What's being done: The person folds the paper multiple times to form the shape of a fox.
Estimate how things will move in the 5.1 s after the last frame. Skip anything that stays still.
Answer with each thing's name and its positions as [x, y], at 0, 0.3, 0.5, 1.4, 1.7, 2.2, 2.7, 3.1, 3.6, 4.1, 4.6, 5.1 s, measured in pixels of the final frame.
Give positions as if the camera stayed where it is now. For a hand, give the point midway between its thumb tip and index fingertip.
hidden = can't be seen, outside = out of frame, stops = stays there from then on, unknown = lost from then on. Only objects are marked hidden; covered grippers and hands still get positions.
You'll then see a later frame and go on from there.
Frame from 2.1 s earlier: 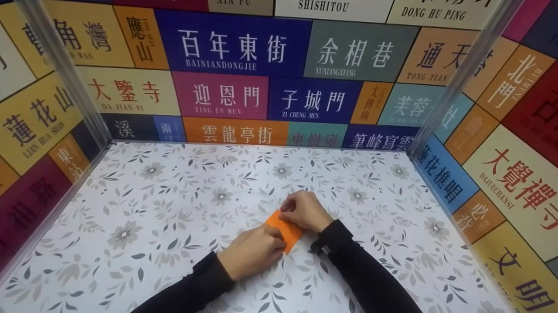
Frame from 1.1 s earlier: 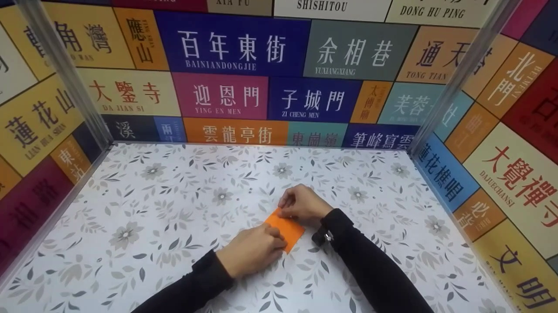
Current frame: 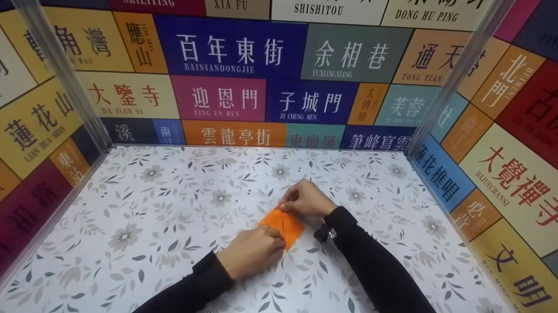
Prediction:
orange folded paper: [282, 227] [283, 218] [283, 213] [280, 190] [280, 191] [277, 194] [278, 205] [278, 215] [277, 219] [278, 222] stops
left hand: [289, 244] [289, 241] [287, 236] [276, 218] [272, 212] [263, 203] [257, 199] [257, 200] [257, 203] [258, 206] [262, 208] [272, 214]
right hand: [286, 204] [288, 196] [291, 191] [292, 174] [292, 178] [291, 187] [290, 208] [288, 222] [286, 232] [287, 238] [289, 232] [297, 219]

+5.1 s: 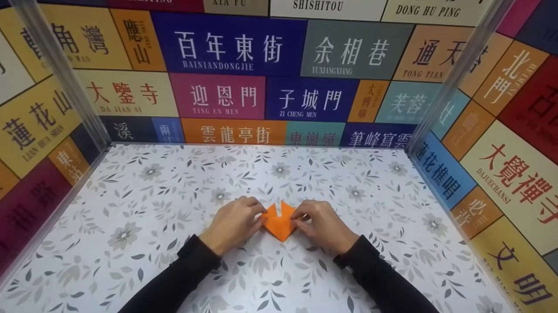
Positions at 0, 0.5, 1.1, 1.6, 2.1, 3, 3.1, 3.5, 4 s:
left hand: [272, 213] [280, 217] [284, 227] [285, 231] [281, 229] [260, 214] [260, 212] [276, 218] [278, 224]

